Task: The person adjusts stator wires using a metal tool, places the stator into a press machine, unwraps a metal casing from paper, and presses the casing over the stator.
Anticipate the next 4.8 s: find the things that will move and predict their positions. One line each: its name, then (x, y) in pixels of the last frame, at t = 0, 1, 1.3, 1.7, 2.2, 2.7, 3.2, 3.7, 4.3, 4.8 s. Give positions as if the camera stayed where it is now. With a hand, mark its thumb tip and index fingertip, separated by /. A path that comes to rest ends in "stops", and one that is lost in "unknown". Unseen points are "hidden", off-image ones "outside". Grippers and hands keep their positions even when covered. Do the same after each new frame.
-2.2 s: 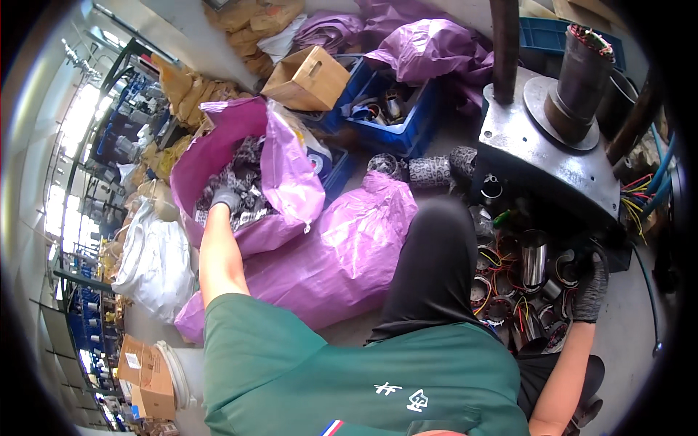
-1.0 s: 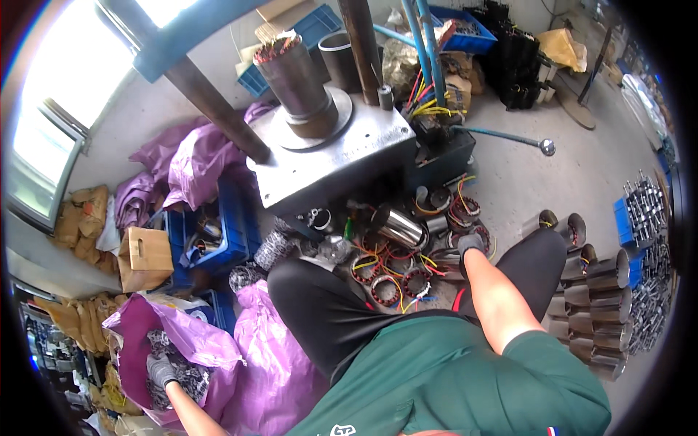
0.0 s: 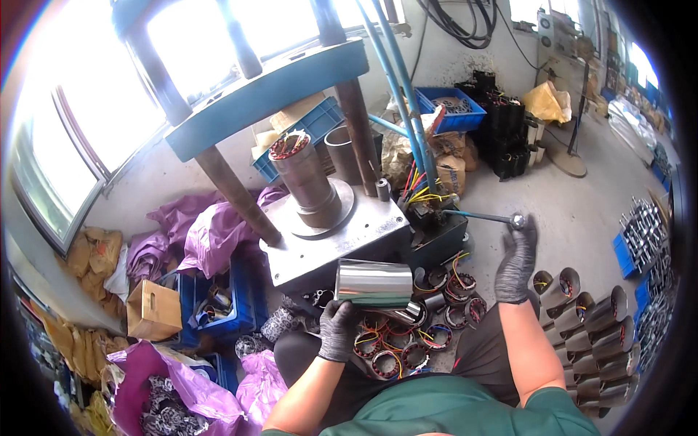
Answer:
shiny steel cylindrical casing: (373, 283) (250, 157) (258, 144) (262, 133) (282, 125) (276, 125) (284, 125) (278, 123) (281, 125) (279, 130)
blue press lever with ball knob: (485, 217) (466, 163) (472, 163) (474, 164) (472, 177) (469, 191) (474, 198) (474, 199) (473, 199) (465, 209)
left hand: (347, 303)/(350, 305) (223, 172)/(228, 177) (224, 144)/(228, 154) (228, 111)/(228, 121) (253, 105)/(253, 119) (257, 110)/(253, 119) (275, 108)/(282, 91) (257, 106)/(252, 119) (261, 107)/(255, 119) (321, 212)/(303, 202)
right hand: (514, 230)/(514, 220) (465, 144)/(488, 123) (466, 145)/(487, 126) (464, 148)/(479, 128) (480, 141)/(478, 138) (473, 150)/(474, 149) (478, 162)/(477, 156) (480, 165)/(478, 162) (480, 167)/(478, 165) (486, 206)/(472, 189)

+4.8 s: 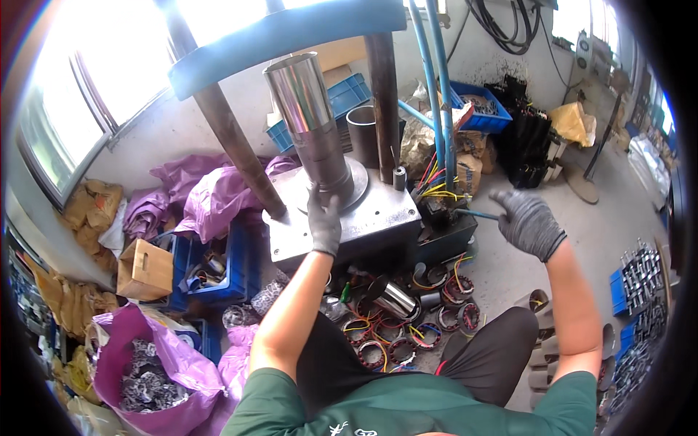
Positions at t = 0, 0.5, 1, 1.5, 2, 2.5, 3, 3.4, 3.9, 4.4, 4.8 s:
blue press lever with ball knob: (485, 216) (486, 247) (483, 248) (480, 233) (480, 230) (484, 210) (480, 239) (481, 236) (480, 236) (481, 243) (482, 244)
left hand: (334, 191)/(316, 178) (340, 202)/(319, 182) (338, 202)/(321, 182) (341, 202)/(324, 183) (340, 202)/(325, 183) stops
right hand: (506, 217)/(496, 197) (503, 301)/(507, 297) (500, 297)/(510, 294) (515, 268)/(510, 262) (514, 249)/(511, 235) (510, 193)/(507, 164) (509, 282)/(507, 275) (515, 273)/(508, 266) (513, 276)/(508, 269) (509, 290)/(510, 287) (505, 292)/(512, 290)

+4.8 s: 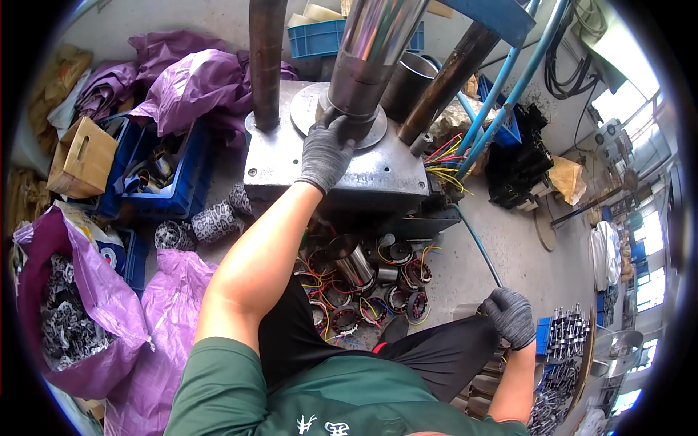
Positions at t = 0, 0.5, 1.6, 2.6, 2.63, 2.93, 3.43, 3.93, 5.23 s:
blue press lever with ball knob: (481, 250) (481, 249) (485, 246) (486, 242) (486, 243) (486, 243) (485, 239) (485, 241) (515, 186)
right hand: (487, 305)/(493, 304) (490, 299)/(497, 301) (500, 298)/(495, 288) (502, 296)/(497, 286) (502, 295)/(497, 285) (501, 297)/(496, 287) (505, 291)/(500, 280) (502, 293)/(495, 283) (546, 132)/(550, 129)

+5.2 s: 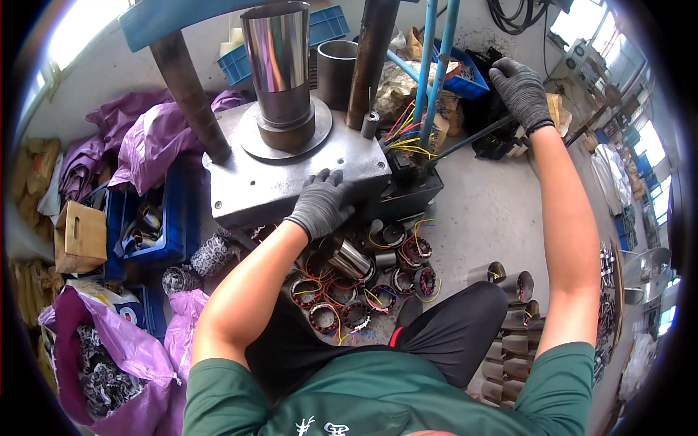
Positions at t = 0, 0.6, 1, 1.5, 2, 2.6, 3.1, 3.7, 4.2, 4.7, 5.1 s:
shiny steel cylindrical casing: (277, 48) (277, 48) (277, 48) (277, 48) (274, 58) (282, 78) (356, 142) (347, 191) (367, 186) (368, 191) (359, 205)
dull grey metal guide sleeve: (285, 106) (285, 106) (285, 106) (285, 106) (285, 106) (280, 115) (314, 104) (321, 131) (353, 138) (348, 137) (328, 145)
blue press lever with ball knob: (476, 137) (478, 137) (478, 148) (478, 203) stops
left hand: (347, 209)/(347, 184) (352, 222)/(352, 206) (353, 219)/(354, 204) (373, 173)/(366, 163) (361, 158)/(354, 147) (288, 130)/(300, 121) (287, 129)/(300, 124) (309, 107)/(303, 109) (342, 104)/(326, 105) (332, 103)/(315, 106) (318, 103)/(303, 108)
right hand: (493, 70)/(497, 66) (493, 73)/(497, 69) (507, 89)/(509, 79) (445, 165)/(438, 142) (246, 18)/(254, 7) (248, 67)/(265, 62) (344, 157)/(342, 140) (343, 196)/(337, 199) (371, 196)/(364, 194) (383, 206)/(372, 207) (376, 221)/(363, 223)

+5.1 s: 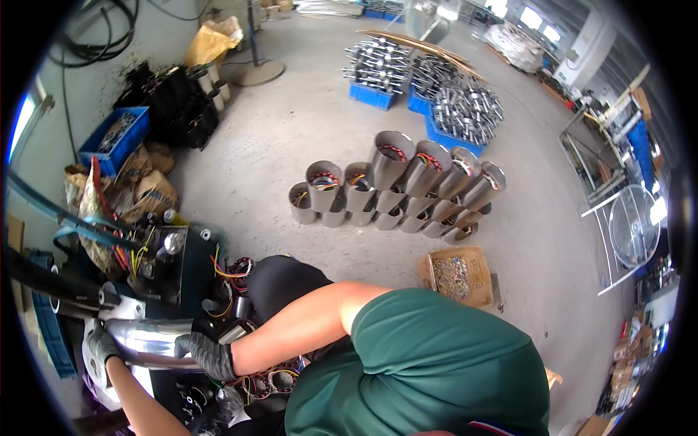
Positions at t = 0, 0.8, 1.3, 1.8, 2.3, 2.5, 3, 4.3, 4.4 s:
shiny steel cylindrical casing: (167, 343) (189, 330) (194, 331) (191, 329) (194, 332) (190, 331) (193, 327) (224, 327) (224, 320)
dull grey metal guide sleeve: (121, 339) (138, 328) (136, 326) (133, 329) (135, 333) (132, 332) (134, 325) (138, 324) (133, 328)
left hand: (97, 311)/(100, 322) (102, 305)/(103, 317) (101, 319)/(105, 321) (99, 323)/(99, 327) (97, 324)/(99, 322) (97, 317)/(99, 325) (99, 320)/(99, 318) (99, 335)/(93, 326) (98, 336)/(92, 329)
right hand: (178, 342)/(178, 352) (194, 328)/(179, 329) (201, 341)/(195, 341) (203, 345)/(194, 346) (209, 344)/(198, 343) (206, 344)/(195, 344) (206, 346)/(198, 345) (220, 323)/(218, 330) (215, 308)/(213, 315)

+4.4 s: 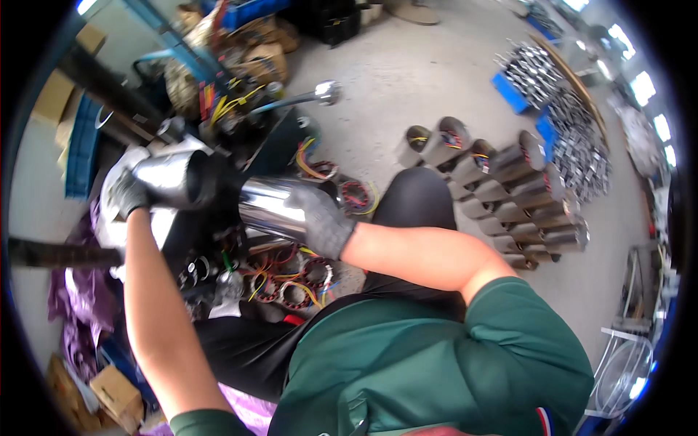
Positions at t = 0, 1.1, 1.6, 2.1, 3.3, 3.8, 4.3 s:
shiny steel cylindrical casing: (284, 211) (485, 129) (444, 143) (444, 143) (444, 143) (444, 143) hidden
dull grey metal guide sleeve: (174, 180) (190, 186) (174, 190) (183, 183) (175, 185) (178, 173) (135, 168)
left hand: (132, 174)/(129, 166) (145, 184)/(144, 178) (132, 191)/(145, 190) (131, 183)/(144, 186) (198, 234)/(189, 213) (179, 203)/(190, 194) (135, 186)/(154, 175)
right hand: (290, 195)/(282, 200) (487, 111)/(497, 110) (221, 245)/(193, 226) (208, 180)/(231, 169) (205, 203)/(204, 201) (196, 185)/(191, 173) (151, 192)/(141, 175)

